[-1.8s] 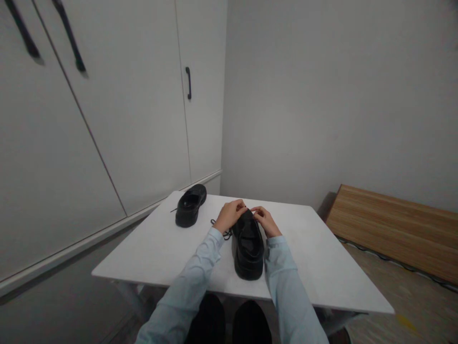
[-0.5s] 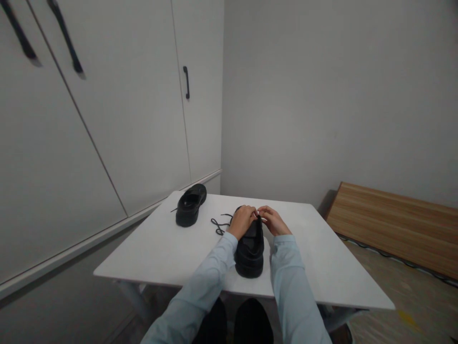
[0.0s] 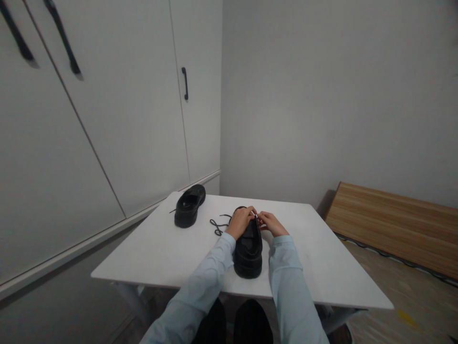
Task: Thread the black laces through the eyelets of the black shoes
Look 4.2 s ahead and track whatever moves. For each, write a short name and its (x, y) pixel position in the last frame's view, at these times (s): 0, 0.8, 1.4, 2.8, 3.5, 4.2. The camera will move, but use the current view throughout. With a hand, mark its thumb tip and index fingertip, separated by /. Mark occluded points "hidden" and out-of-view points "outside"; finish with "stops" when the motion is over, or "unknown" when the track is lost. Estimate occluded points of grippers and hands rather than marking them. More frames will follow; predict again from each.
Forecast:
black shoelace: (220, 227) (258, 216) (230, 224) (251, 213) (249, 211) (246, 212)
left hand: (254, 217)/(258, 215) (250, 210)/(251, 209) (223, 216)/(222, 215) (251, 214)/(250, 211) (252, 213)/(249, 211) (249, 211)/(248, 209)
right hand: (255, 215)/(258, 221) (270, 203)/(270, 210) (264, 203)/(264, 212) (253, 206)/(254, 207) (250, 206)/(252, 208) (249, 225)/(246, 210)

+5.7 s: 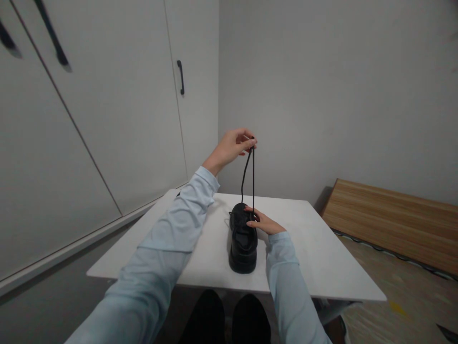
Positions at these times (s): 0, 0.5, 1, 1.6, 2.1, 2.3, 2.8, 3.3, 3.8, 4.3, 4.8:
black shoelace: (253, 178) (256, 169) (255, 165) (229, 198) (224, 218) (223, 220) (224, 221) (225, 221) (225, 221) (224, 220) (226, 213)
left hand: (256, 141)/(253, 141) (261, 117)/(259, 117) (261, 106)/(259, 108) (236, 158)/(236, 158) (232, 197)/(234, 195) (233, 206)/(235, 206) (233, 213)/(233, 214) (235, 215)/(235, 214) (234, 213)/(234, 211) (228, 215)/(230, 213) (228, 205)/(227, 204)
right hand: (247, 224)/(244, 210) (247, 225)/(243, 210) (247, 225)/(243, 210) (247, 223)/(244, 206) (244, 218)/(241, 207) (244, 212)/(241, 211) (242, 214)/(239, 215) (238, 217)/(237, 215) (238, 217)/(238, 216) (239, 216)/(239, 216) (251, 205)/(251, 207)

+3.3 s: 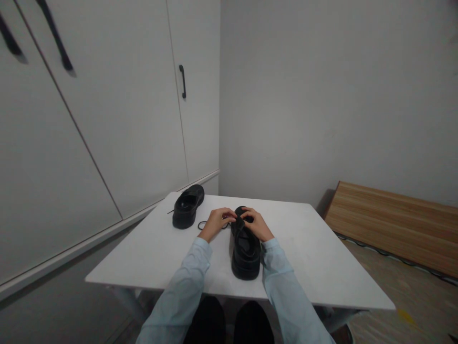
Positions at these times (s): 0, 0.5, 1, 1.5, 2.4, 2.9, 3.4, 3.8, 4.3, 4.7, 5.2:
black shoelace: (227, 225) (227, 225) (226, 224) (228, 217) (259, 212) (264, 214) (264, 216) (258, 219) (253, 221) stops
left hand: (236, 219)/(237, 218) (236, 217)/(236, 215) (229, 219)/(231, 216) (230, 209)/(228, 207) (243, 221)/(242, 213) (245, 226)/(245, 212) (245, 226)/(248, 222) stops
right hand: (240, 221)/(239, 219) (239, 221)/(239, 220) (241, 219)/(241, 220) (253, 209)/(253, 211) (289, 200)/(287, 203) (303, 202)/(302, 206) (302, 203)/(304, 203) (264, 213)/(267, 206) (253, 222)/(254, 214) (252, 221)/(253, 215) (256, 219)/(256, 216)

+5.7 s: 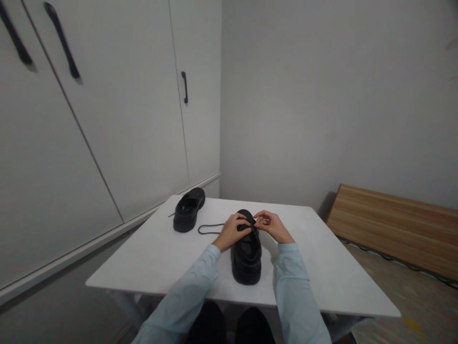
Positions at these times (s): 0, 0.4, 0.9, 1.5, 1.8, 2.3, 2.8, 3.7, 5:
black shoelace: (254, 226) (253, 226) (240, 222) (231, 218) (228, 218) (227, 215) (236, 219) (237, 226) (243, 224)
left hand: (251, 230)/(251, 227) (250, 230)/(251, 228) (245, 219)/(245, 221) (222, 203)/(222, 205) (216, 202)/(217, 204) (211, 201)/(212, 203) (238, 218)/(237, 218) (244, 231)/(239, 229) (247, 236)/(247, 217)
right hand: (254, 226)/(255, 219) (253, 228)/(254, 218) (252, 234)/(250, 215) (252, 233)/(249, 217) (252, 233)/(250, 217) (252, 233)/(250, 217) (250, 231)/(250, 225) (246, 233)/(245, 231) (247, 226)/(249, 229)

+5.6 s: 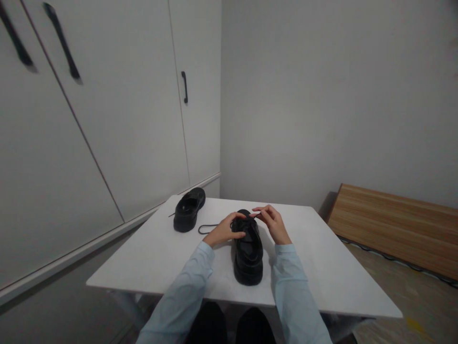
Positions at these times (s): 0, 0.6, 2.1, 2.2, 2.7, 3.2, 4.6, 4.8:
black shoelace: (248, 221) (256, 229) (230, 226) (230, 226) (228, 229) (234, 219) (254, 213) (253, 216)
left hand: (246, 235)/(247, 219) (244, 234)/(245, 219) (227, 225)/(228, 222) (227, 226)/(228, 223) (225, 216)/(224, 217) (237, 214)/(237, 214) (245, 221)/(246, 219) (246, 222)/(246, 221)
right hand: (263, 210)/(261, 215) (269, 208)/(269, 213) (256, 214)/(254, 219) (256, 213)/(255, 217) (257, 212)/(256, 214) (255, 213)/(251, 212) (261, 215)/(261, 217) (259, 219)/(259, 221)

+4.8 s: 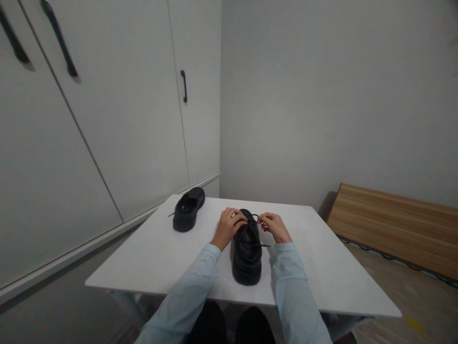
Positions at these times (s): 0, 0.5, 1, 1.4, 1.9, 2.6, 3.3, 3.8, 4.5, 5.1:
black shoelace: (253, 216) (255, 222) (254, 224) (254, 225) (254, 224) (253, 224) (246, 220) (232, 210) (221, 213) (216, 215)
left hand: (246, 222)/(246, 221) (247, 224)/(248, 224) (248, 229)/(250, 226) (248, 227)/(251, 226) (249, 226)/(251, 226) (250, 228)/(250, 227) (248, 221)/(248, 221) (222, 200)/(223, 203) (207, 197)/(203, 193) (189, 198)/(188, 198)
right hand: (259, 218)/(258, 220) (257, 223)/(258, 224) (256, 224)/(261, 225) (255, 224)/(258, 224) (254, 223)/(259, 225) (254, 223)/(259, 226) (250, 229)/(251, 214) stops

